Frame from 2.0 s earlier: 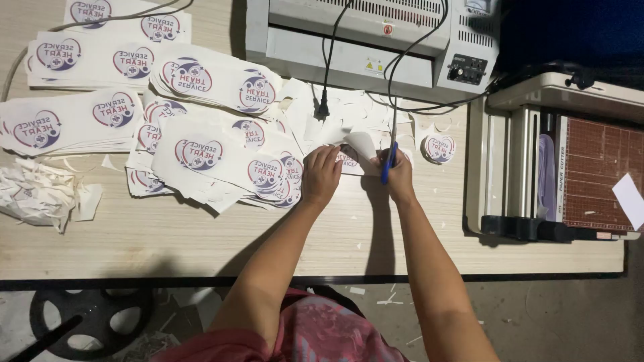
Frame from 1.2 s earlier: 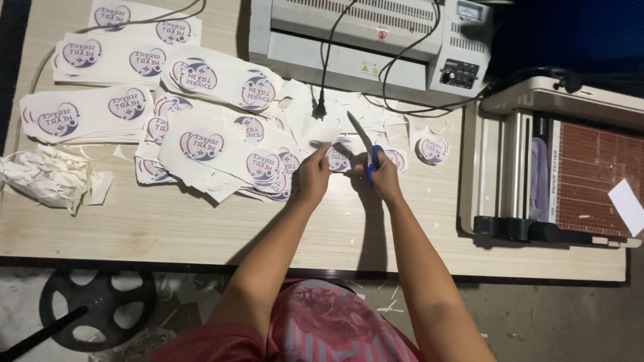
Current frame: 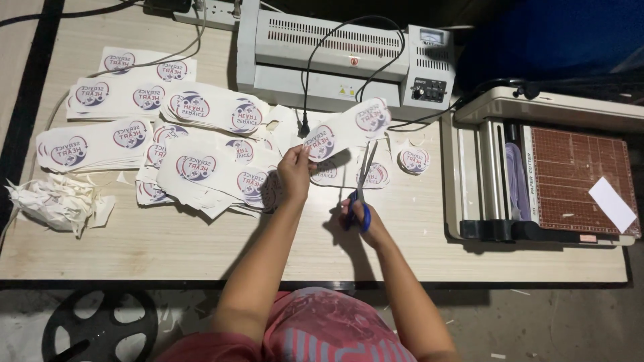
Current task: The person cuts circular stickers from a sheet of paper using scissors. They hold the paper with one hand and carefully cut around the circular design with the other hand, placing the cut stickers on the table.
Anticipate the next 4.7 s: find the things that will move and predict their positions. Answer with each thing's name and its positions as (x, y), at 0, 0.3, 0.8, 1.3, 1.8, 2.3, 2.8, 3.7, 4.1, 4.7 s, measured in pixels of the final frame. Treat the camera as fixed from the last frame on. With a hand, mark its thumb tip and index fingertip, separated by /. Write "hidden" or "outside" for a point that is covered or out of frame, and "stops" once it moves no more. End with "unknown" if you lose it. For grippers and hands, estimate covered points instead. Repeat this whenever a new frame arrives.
blue-handled scissors: (360, 197) (399, 172) (384, 169) (366, 189) (342, 181) (345, 178) (344, 182) (346, 181) (346, 183) (354, 178)
round Heart Service sticker: (319, 144) (322, 160) (323, 165) (297, 139) (328, 138) (332, 138) (328, 138) (329, 147) (324, 147) (318, 160)
white paper strip with round logo sticker: (348, 130) (346, 160) (347, 166) (321, 121) (358, 118) (362, 118) (363, 127) (374, 150) (367, 139) (367, 139)
left hand: (306, 148)/(309, 148) (312, 158)/(311, 157) (312, 163)/(310, 164) (286, 147)/(287, 148) (316, 147)/(316, 145) (319, 146)/(319, 144) (313, 143)/(315, 140) (314, 143)/(316, 140) (309, 140)/(311, 134) (308, 145)/(315, 138)
right hand: (357, 201)/(343, 205) (375, 175)/(380, 179) (367, 172)/(374, 170) (354, 192)/(350, 193) (343, 193)/(324, 189) (345, 192)/(329, 192) (336, 199)/(336, 201) (344, 198)/(336, 198) (338, 201)/(339, 200) (342, 192)/(345, 192)

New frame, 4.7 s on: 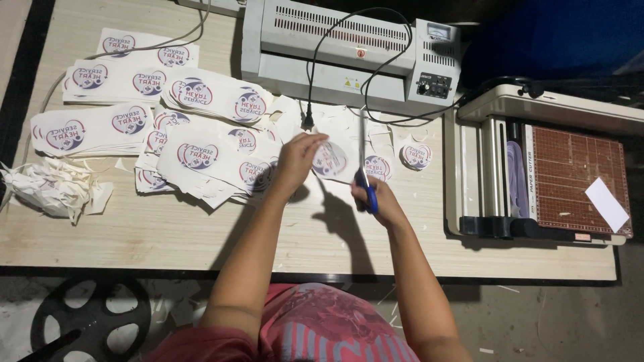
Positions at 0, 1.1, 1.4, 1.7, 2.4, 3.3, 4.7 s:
blue-handled scissors: (363, 176) (344, 185) (345, 185) (351, 189) (362, 190) (355, 176) (354, 169)
round Heart Service sticker: (328, 157) (325, 144) (324, 143) (321, 144) (329, 153) (330, 149) (321, 132)
left hand: (318, 142)/(325, 134) (322, 144)/(325, 137) (323, 142)/(324, 136) (320, 144)/(323, 140) (329, 151)/(332, 143) (331, 148)/(329, 149) (312, 127)/(310, 120)
right hand: (351, 190)/(354, 190) (351, 212)/(327, 203) (349, 209)/(331, 204) (351, 215)/(345, 208) (362, 217)/(357, 207) (367, 196)/(348, 198) (355, 189)/(352, 188)

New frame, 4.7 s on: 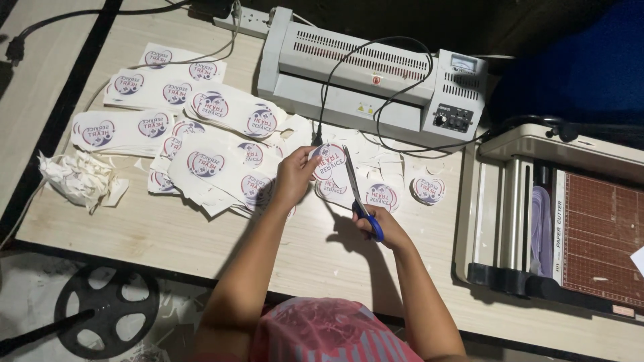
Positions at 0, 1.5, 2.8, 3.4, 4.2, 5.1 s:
blue-handled scissors: (359, 203) (363, 191) (370, 179) (371, 183) (343, 196) (341, 200)
round Heart Service sticker: (328, 163) (338, 151) (337, 180) (341, 181) (321, 164) (314, 162)
left hand: (320, 157)/(320, 151) (333, 142)/(329, 132) (348, 178)/(345, 170) (350, 174)/(347, 169) (329, 155)/(325, 152) (324, 154)/(320, 151)
right hand: (355, 224)/(356, 222) (362, 213)/(358, 210) (351, 190)/(353, 193) (353, 196)/(354, 200) (344, 221)/(331, 209) (338, 222)/(334, 216)

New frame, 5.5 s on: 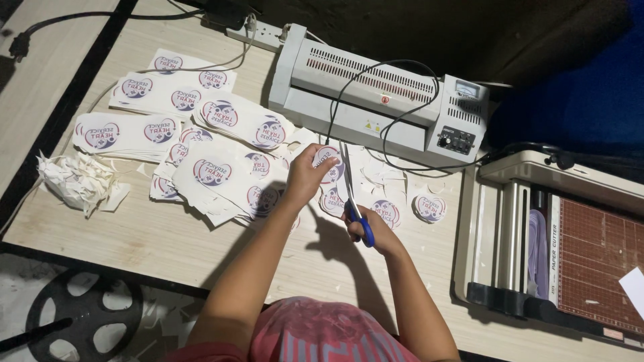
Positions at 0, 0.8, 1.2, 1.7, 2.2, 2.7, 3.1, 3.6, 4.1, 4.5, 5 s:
blue-handled scissors: (352, 203) (359, 204) (428, 204) (469, 203) (455, 206) (372, 194) (399, 179) (429, 148) (371, 187) (377, 180) (384, 182)
round Heart Service sticker: (328, 165) (328, 166) (412, 195) (450, 201) (446, 202) stops
white paper strip with round logo sticker: (390, 182) (390, 182) (390, 182) (390, 182) (401, 187) (350, 196) (352, 159) (371, 144) (368, 130) (372, 126) (383, 124)
left hand: (335, 159)/(331, 154) (319, 162)/(325, 156) (403, 198)/(409, 185) (434, 205)/(438, 197) (413, 206)/(416, 196) (356, 201)/(355, 196) (344, 162)/(343, 162) (355, 150)/(354, 151) (356, 142)/(356, 145) (359, 137)/(359, 140) (364, 133)/(363, 137)
right hand: (348, 226)/(344, 221) (375, 213)/(347, 219) (410, 204)/(415, 204) (452, 205)/(461, 209) (444, 207)/(452, 208) (378, 213)/(382, 200) (378, 180)/(383, 177) (402, 153)/(411, 151) (373, 206)/(352, 200) (381, 198)/(360, 196) (381, 199)/(375, 198)

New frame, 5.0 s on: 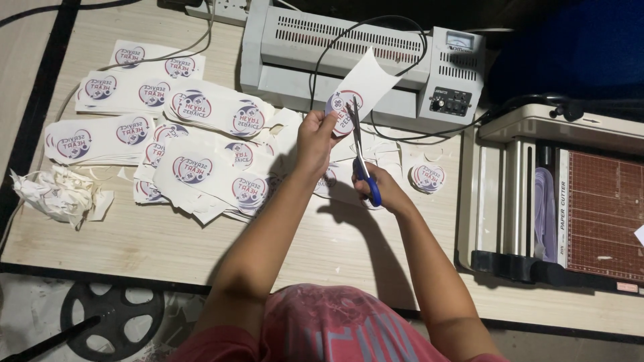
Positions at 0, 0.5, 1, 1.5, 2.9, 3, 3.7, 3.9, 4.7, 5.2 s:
blue-handled scissors: (361, 164) (357, 161) (355, 167) (359, 165) (367, 177) (367, 176) (364, 178) (372, 175) (458, 182) (447, 166)
white paper strip with round logo sticker: (358, 95) (357, 100) (353, 104) (356, 111) (343, 143) (341, 143) (333, 145) (342, 139) (429, 181) (430, 182)
left hand: (333, 113)/(334, 116) (341, 123)/(343, 126) (346, 128)/(345, 139) (344, 136)/(342, 142) (327, 139)/(330, 131) (327, 138)/(330, 130) (326, 134)/(325, 129) (327, 135)/(326, 131) (418, 185)/(413, 182) (427, 191)/(427, 174)
right hand: (356, 185)/(355, 180) (363, 183)/(343, 181) (364, 181)/(342, 181) (360, 183)/(347, 182) (369, 203)/(364, 195) (364, 202)/(364, 194) (361, 203)/(363, 197) (371, 200)/(354, 189) (446, 188)/(454, 185) (449, 186)/(455, 171)

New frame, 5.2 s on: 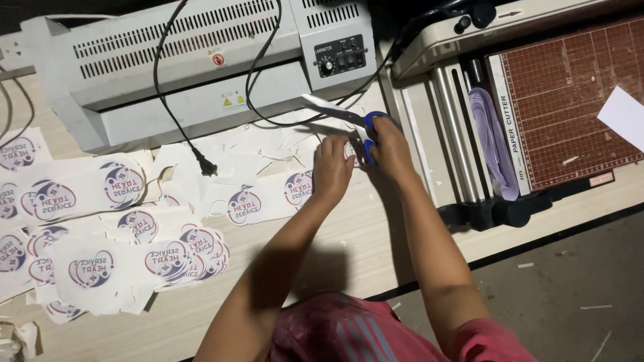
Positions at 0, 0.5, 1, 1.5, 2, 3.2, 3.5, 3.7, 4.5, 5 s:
blue-handled scissors: (362, 125) (369, 127) (305, 181) (252, 200) (279, 190) (327, 156) (330, 156) (341, 139) (246, 217) (251, 211)
white paper strip with two round logos: (272, 198) (272, 198) (271, 201) (254, 201) (220, 158) (287, 186) (290, 185) (274, 164) (225, 117) (229, 122)
left hand: (354, 158)/(347, 139) (359, 166)/(358, 135) (283, 199)/(272, 189) (245, 208)/(226, 203) (236, 188)/(237, 177) (231, 189)/(230, 166) (245, 192)/(249, 176) (228, 182)/(229, 180) (191, 176)/(196, 179) (189, 178)/(195, 178)
right hand: (373, 146)/(373, 129) (370, 143)/(374, 131) (312, 184)/(317, 169) (273, 206)/(263, 188) (261, 199)/(266, 184) (335, 186)/(323, 167) (339, 186)/(325, 166) (328, 163)/(323, 143) (255, 256)/(236, 223) (250, 248)/(249, 224)

